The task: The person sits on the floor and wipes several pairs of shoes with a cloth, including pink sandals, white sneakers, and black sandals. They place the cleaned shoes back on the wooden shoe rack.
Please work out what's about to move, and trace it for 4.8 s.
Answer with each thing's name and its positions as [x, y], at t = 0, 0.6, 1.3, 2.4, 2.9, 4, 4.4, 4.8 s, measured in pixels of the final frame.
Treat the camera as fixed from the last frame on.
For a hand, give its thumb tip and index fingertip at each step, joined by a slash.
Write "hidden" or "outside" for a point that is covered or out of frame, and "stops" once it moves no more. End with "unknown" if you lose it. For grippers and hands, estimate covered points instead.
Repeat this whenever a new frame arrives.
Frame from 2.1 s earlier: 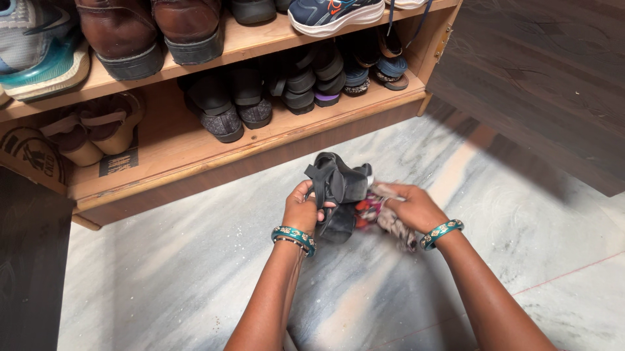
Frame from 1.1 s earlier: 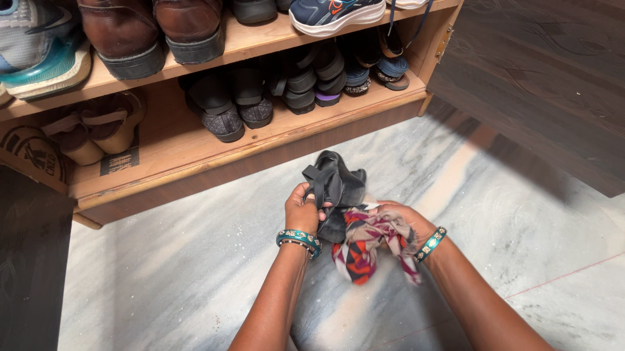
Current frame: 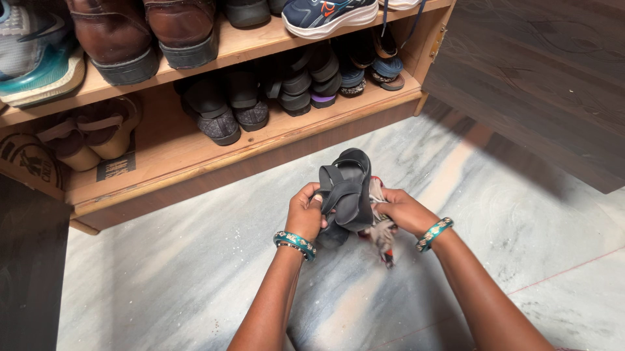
pair of black sandals: [346, 193] [344, 196] [346, 207] [343, 217] [347, 216] [347, 219] [337, 224] [345, 219]
patterned cloth: [381, 222] [378, 200] [413, 198] [383, 187] [391, 205] [395, 190] [356, 189] [384, 201]
left hand: [321, 194]/[331, 189] [321, 196]/[330, 190] [319, 218]/[337, 202] [328, 236]/[337, 221] [327, 234]/[335, 219] [324, 235]/[330, 217] [321, 230]/[330, 217] [328, 236]/[331, 220]
right hand: [374, 209]/[364, 209] [380, 194]/[369, 190] [420, 182]/[414, 184] [394, 200]/[381, 176] [402, 225]/[396, 204] [408, 196]/[403, 176] [366, 223]/[345, 205] [386, 212]/[399, 197]

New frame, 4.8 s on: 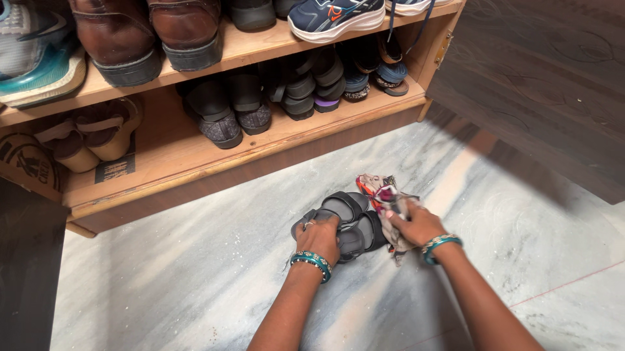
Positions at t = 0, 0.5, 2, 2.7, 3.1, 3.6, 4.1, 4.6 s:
patterned cloth: [389, 207] [368, 211] [393, 216] [388, 208] [362, 207] [378, 201] [387, 201] [383, 206]
right hand: [391, 217]/[404, 202] [379, 231]/[363, 210] [402, 221]/[395, 202] [402, 223]/[392, 203] [383, 231]/[365, 212] [394, 209]/[379, 184] [404, 216]/[393, 191] [399, 231]/[389, 211]

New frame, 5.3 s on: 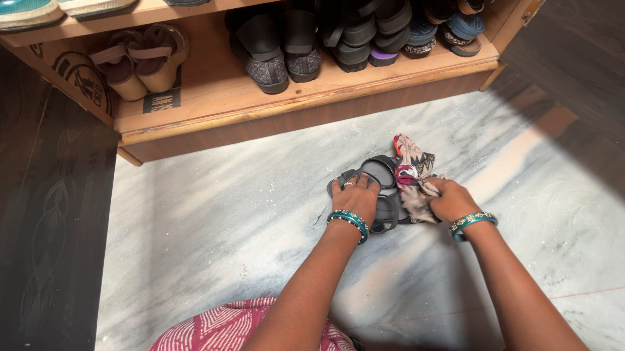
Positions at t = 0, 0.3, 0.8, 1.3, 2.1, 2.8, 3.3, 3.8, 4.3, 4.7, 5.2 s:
pair of black sandals: [384, 195] [386, 193] [388, 193] [394, 205] [377, 212] [380, 215] [386, 207] [382, 211] [390, 203] [386, 208] [400, 198]
patterned cloth: [414, 175] [430, 176] [431, 178] [419, 162] [380, 175] [366, 164] [379, 162] [381, 175] [369, 183] [394, 174] [373, 187]
left hand: [366, 200]/[374, 187] [367, 198]/[373, 186] [368, 199]/[377, 190] [361, 192]/[355, 170] [362, 189]/[367, 181] [367, 187]/[365, 180] [362, 181]/[364, 176] [347, 173]/[359, 174] [344, 169]/[360, 172] [347, 169]/[362, 175] [347, 165]/[357, 169]
right hand: [430, 200]/[424, 181] [448, 192]/[436, 164] [455, 207]/[446, 186] [432, 171]/[428, 160] [391, 197]/[382, 179] [372, 186]/[357, 168] [390, 169]/[378, 150] [407, 204]/[387, 192] [380, 218]/[361, 196] [407, 200]/[396, 185] [377, 231]/[367, 194]

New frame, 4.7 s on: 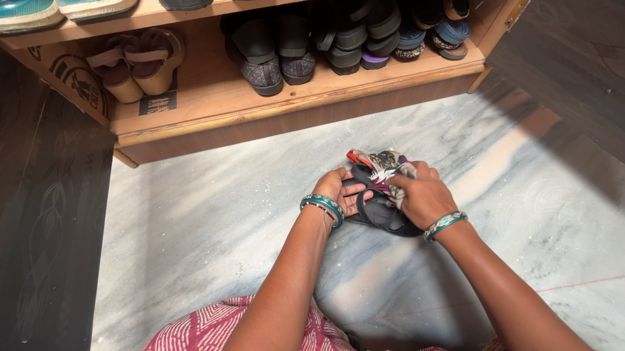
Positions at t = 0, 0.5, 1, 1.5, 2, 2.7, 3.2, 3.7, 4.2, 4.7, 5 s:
pair of black sandals: [379, 205] [393, 195] [395, 193] [378, 205] [394, 193] [379, 205] [378, 207] [380, 207] [389, 204] [389, 210] [393, 207]
patterned cloth: [386, 172] [365, 183] [369, 183] [388, 176] [364, 186] [365, 176] [381, 178] [365, 182] [396, 172] [397, 173] [418, 165]
left hand: [341, 167]/[355, 174] [341, 164]/[351, 168] [343, 163]/[362, 170] [342, 164]/[359, 175] [342, 163]/[361, 169] [345, 155]/[369, 176] [346, 156]/[371, 184] [349, 159]/[368, 179] [361, 179]/[365, 188] [356, 184]/[360, 186] [360, 180]/[345, 179]
right hand: [399, 196]/[388, 182] [370, 226]/[360, 190] [371, 218]/[363, 190] [385, 177]/[384, 166] [362, 212]/[364, 190] [370, 201]/[353, 173] [379, 177]/[384, 168] [375, 199]/[359, 171] [410, 183]/[406, 165] [394, 179]/[397, 169] [426, 171]/[425, 159]

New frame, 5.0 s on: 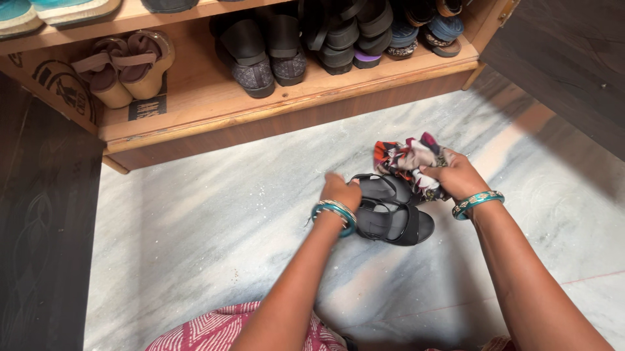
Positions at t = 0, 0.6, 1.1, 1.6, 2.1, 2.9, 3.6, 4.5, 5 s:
pair of black sandals: [388, 207] [389, 215] [388, 219] [387, 220] [390, 222] [379, 207] [384, 219] [383, 214] [387, 217]
patterned cloth: [412, 164] [388, 183] [392, 186] [382, 184] [391, 184] [403, 211] [380, 189] [407, 200] [398, 190]
left hand: [353, 181]/[339, 180] [378, 196]/[378, 198] [368, 195]/[376, 191] [366, 195]/[370, 190] [374, 191]/[375, 189] [374, 261]/[384, 198] [370, 209]/[372, 204] stops
right hand: [420, 170]/[419, 157] [386, 210]/[376, 174] [388, 185]/[390, 186] [376, 205]/[370, 173] [384, 179]/[393, 183] [413, 239]/[392, 196] [379, 221]/[381, 187] [411, 218]/[407, 182] [406, 204]/[400, 180]

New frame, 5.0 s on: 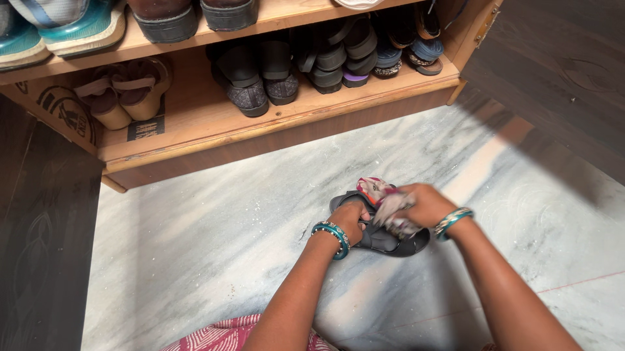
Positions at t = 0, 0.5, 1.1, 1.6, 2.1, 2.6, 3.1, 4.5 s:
pair of black sandals: [379, 230] [376, 219] [383, 228] [378, 235] [381, 232] [375, 242] [322, 164] [233, 118]
patterned cloth: [389, 204] [373, 214] [398, 191] [373, 208] [381, 205] [377, 211] [308, 102] [292, 81]
left hand: [363, 226]/[365, 219] [365, 232]/[370, 212] [365, 234]/[373, 208] [370, 228]/[373, 213] [373, 238]/[372, 212] [358, 226]/[364, 219] [273, 138]/[280, 133] [201, 116]/[194, 112]
right hand: [397, 217]/[390, 194] [379, 254]/[364, 187] [401, 204]/[396, 176] [378, 230]/[378, 200] [383, 221]/[380, 195] [394, 226]/[387, 202] [319, 117]/[314, 96] [298, 98]/[304, 62]

